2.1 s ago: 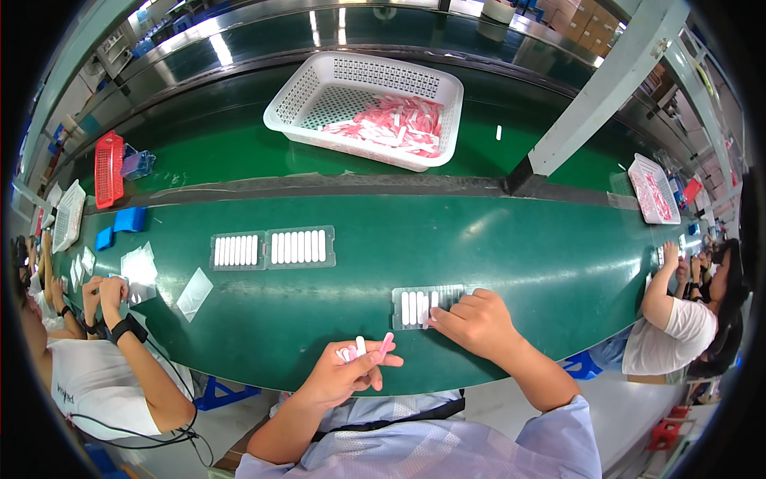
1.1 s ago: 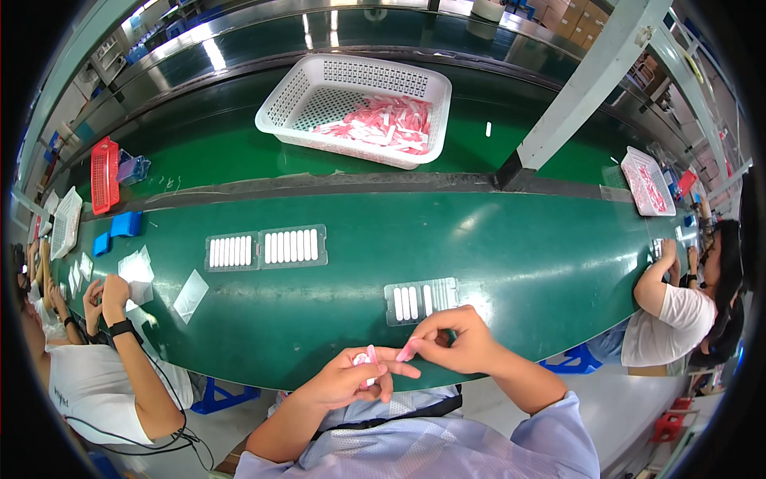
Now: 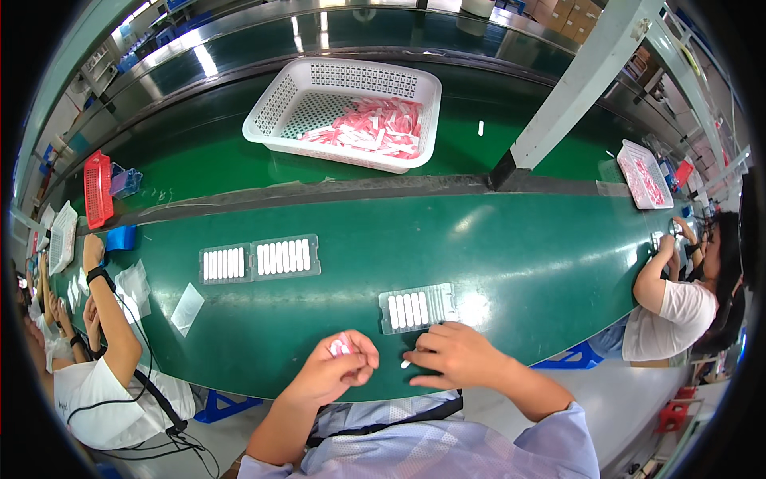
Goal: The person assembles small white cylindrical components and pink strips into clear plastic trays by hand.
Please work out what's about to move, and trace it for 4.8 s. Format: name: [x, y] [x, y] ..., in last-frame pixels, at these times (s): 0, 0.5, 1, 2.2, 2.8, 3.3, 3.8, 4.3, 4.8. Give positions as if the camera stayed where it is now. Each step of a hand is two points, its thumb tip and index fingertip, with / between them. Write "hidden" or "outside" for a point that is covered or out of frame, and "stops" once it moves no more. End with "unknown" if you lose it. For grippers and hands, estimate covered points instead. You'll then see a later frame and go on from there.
bunch of pink and white strips: [340, 347] [349, 308] [336, 298] [366, 328] [346, 313] [369, 344] [363, 327] [374, 340] [368, 335]
pink and white strip: [407, 362] hidden hidden [446, 302] [430, 303] [431, 304] [432, 306] hidden hidden
left hand: [368, 361]/[374, 354] [370, 316]/[379, 318] [362, 305]/[369, 309] [392, 326]/[386, 301] [364, 320]/[380, 313] [392, 360]/[414, 350] [374, 348]/[403, 316] [392, 354]/[413, 349] [390, 345]/[404, 350]
right hand: [418, 381]/[417, 362] [427, 386]/[432, 379] [433, 415]/[436, 413] [453, 298]/[452, 291] [439, 343]/[431, 309] [409, 318]/[411, 308] [444, 342]/[445, 321] [385, 342]/[385, 326] [414, 335]/[398, 333]

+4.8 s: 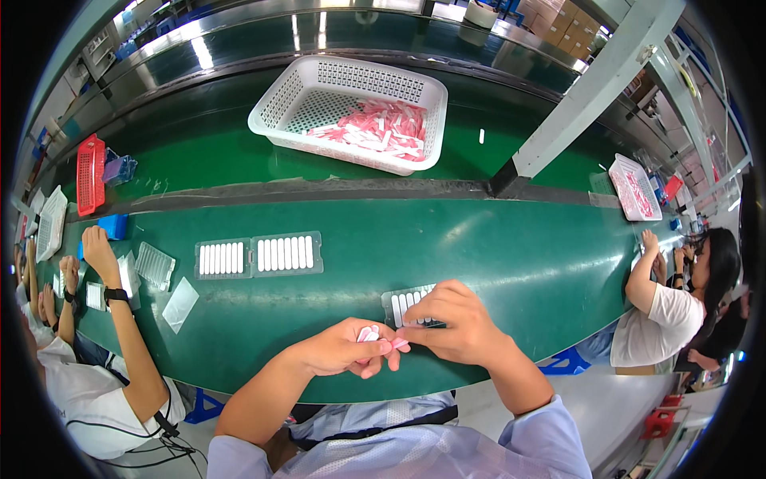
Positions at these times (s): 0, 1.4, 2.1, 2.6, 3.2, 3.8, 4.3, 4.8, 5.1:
clear plastic slotted tray: [416, 305] [415, 301] [323, 255] [316, 250] [320, 251] [316, 250] stops
clear plastic slotted tray: [154, 266] [154, 266] [154, 266] [156, 261] [236, 300] [390, 360] [379, 361] [365, 339] [393, 317]
bunch of pink and white strips: [369, 334] [179, 314] [147, 275] hidden hidden [370, 357] [385, 355] [346, 334] [365, 305]
pink and white strip: hidden [423, 300] [334, 252] [325, 249] stops
pink and white strip: hidden [431, 299] [343, 251] [335, 250] [338, 251] [333, 250] stops
left hand: [391, 344]/[405, 350] [194, 310]/[201, 306] [150, 279]/[154, 284] [173, 244]/[156, 270] [261, 309]/[222, 308] [381, 366]/[361, 353] [358, 353]/[370, 343] [340, 355]/[333, 329] [389, 322]/[368, 302]
right hand: [417, 334]/[403, 332] [443, 321]/[445, 281] [359, 271]/[355, 234] [351, 268]/[347, 234] [349, 268]/[350, 228] [348, 258]/[352, 223] [353, 248]/[358, 219] [358, 236]/[364, 218] [374, 227]/[378, 217]

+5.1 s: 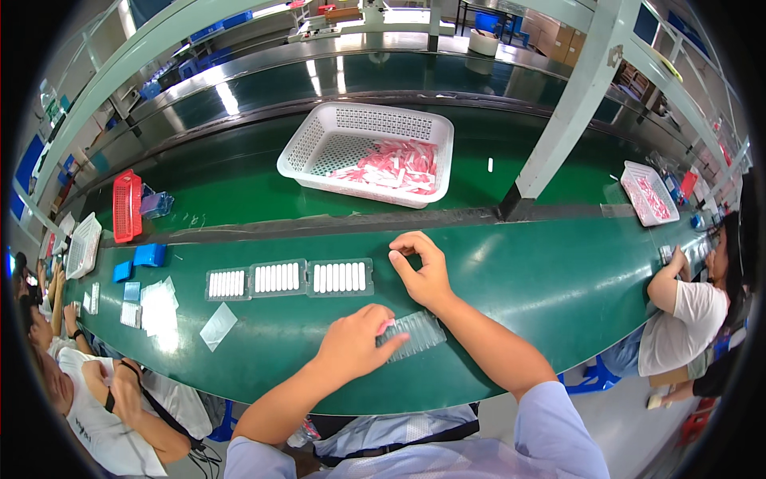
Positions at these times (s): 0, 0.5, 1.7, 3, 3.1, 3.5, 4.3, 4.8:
clear plastic slotted tray: [412, 335] [407, 338] [400, 327] stops
bunch of pink and white strips: [387, 325] [318, 305] [362, 335] [374, 352] [375, 355] [368, 340] [365, 336] [356, 328]
pink and white strip: hidden hidden hidden hidden hidden [383, 341] [388, 339] [379, 325]
left hand: [409, 340]/[389, 322] [327, 300]/[325, 287] [371, 325]/[380, 334] [386, 361]/[404, 354] [385, 365]/[405, 358] [375, 348]/[392, 346] [383, 341]/[380, 346] [377, 332]/[378, 335]
right hand: [394, 255]/[396, 247] [386, 273]/[387, 259] [391, 341]/[388, 314] [384, 343]/[379, 336] [383, 347]/[378, 338] [399, 342]/[397, 338] [393, 347]/[395, 345] [390, 331]/[380, 324]

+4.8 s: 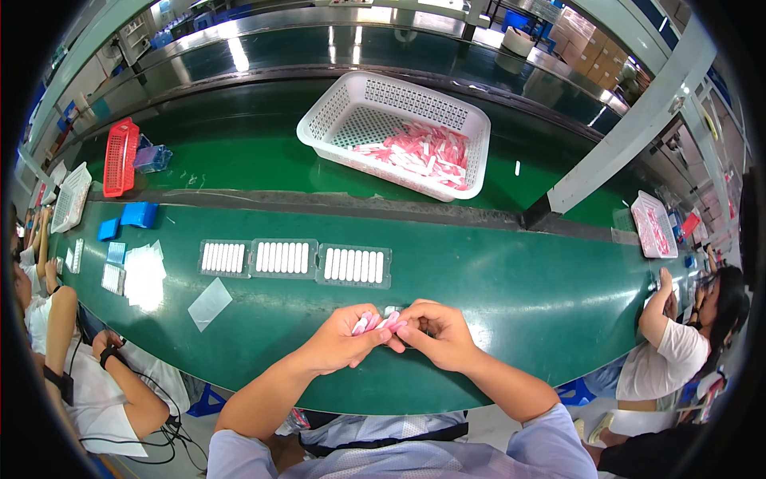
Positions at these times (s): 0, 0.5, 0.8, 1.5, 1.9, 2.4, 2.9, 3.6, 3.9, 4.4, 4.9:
bunch of pink and white strips: [367, 323] [370, 326] [353, 298] [358, 300] [358, 303] [368, 321] [371, 314] [374, 326] stops
pink and white strip: [393, 322] [410, 313] [396, 323] [403, 328] [400, 320] stops
pink and white strip: hidden hidden hidden hidden hidden hidden hidden [388, 322] [418, 301] [439, 283] [438, 301]
left hand: [390, 331]/[390, 332] [394, 334]/[388, 339] [367, 301]/[371, 300] [372, 301]/[373, 306] [373, 306]/[371, 310] [393, 330]/[388, 337] [379, 327]/[392, 319] [387, 339]/[401, 333] [392, 342]/[405, 339] [392, 338]/[404, 337] [389, 333]/[402, 330]
right hand: [404, 330]/[394, 321] [420, 307]/[412, 306] [406, 333]/[398, 324] [409, 362]/[396, 328] [417, 351]/[404, 311] [431, 304]/[428, 304] [418, 318]/[410, 277] [418, 304]/[412, 293] [435, 296]/[427, 296] [457, 287]/[449, 279] [453, 312]/[449, 304]

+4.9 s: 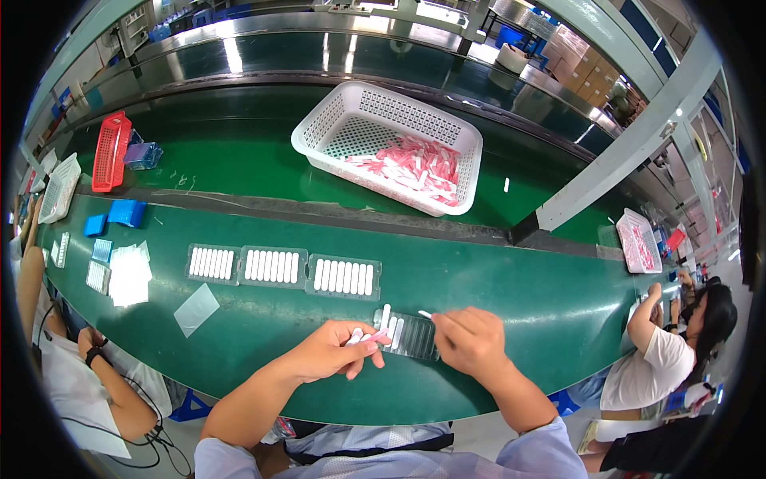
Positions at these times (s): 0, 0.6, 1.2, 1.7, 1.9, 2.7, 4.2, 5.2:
bunch of pink and white strips: [364, 338] [363, 338] [355, 347] [352, 340] [351, 338] [343, 327] [384, 364] [382, 360]
pink and white strip: [427, 315] [404, 334] stops
pink and white strip: hidden [377, 337] [421, 336] [410, 336] stops
pink and white strip: hidden hidden hidden hidden hidden [478, 292] [403, 362] [399, 356]
left hand: [378, 345]/[391, 342] [378, 345]/[390, 342] [382, 362]/[387, 359] [380, 367]/[380, 345] [377, 349]/[389, 321] [356, 331]/[368, 328] [391, 372]/[403, 342] [387, 365]/[400, 368]
right hand: [442, 325]/[439, 318] [411, 365]/[412, 339] [429, 344]/[430, 339] [410, 371]/[415, 351] [417, 372]/[420, 360] [493, 296]/[489, 310] [398, 369]/[396, 358] [399, 360]/[398, 351]

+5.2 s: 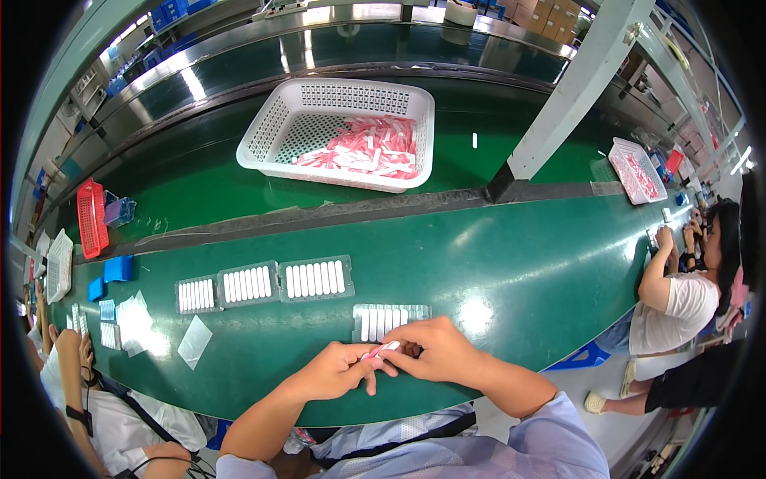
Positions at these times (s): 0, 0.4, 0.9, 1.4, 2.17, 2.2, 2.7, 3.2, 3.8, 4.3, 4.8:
bunch of pink and white strips: [373, 354] [373, 363] [360, 353] [375, 355] [367, 346] [366, 346] [361, 340] [361, 335] [355, 334] [346, 321] [350, 330]
pink and white strip: [389, 347] [386, 358] [377, 368] [380, 351] [397, 334] [398, 333] [410, 319] [419, 307] [431, 291] [411, 321] [410, 325]
left hand: [379, 359]/[395, 359] [381, 367]/[386, 377] [367, 356]/[379, 372] [377, 353]/[396, 366] [378, 368]/[390, 376] [377, 368]/[390, 377] [371, 348]/[386, 347] [369, 342]/[380, 347] [366, 337]/[375, 341] [357, 326]/[366, 329] [363, 331]/[368, 338]
right hand: [389, 352]/[386, 343] [387, 361]/[381, 351] [397, 373]/[389, 367] [392, 354]/[382, 343] [379, 367]/[377, 362] [379, 367]/[378, 364] [438, 306]/[437, 304] [447, 289]/[446, 281] [451, 294]/[442, 281] [423, 335]/[425, 330] [415, 347]/[416, 328]

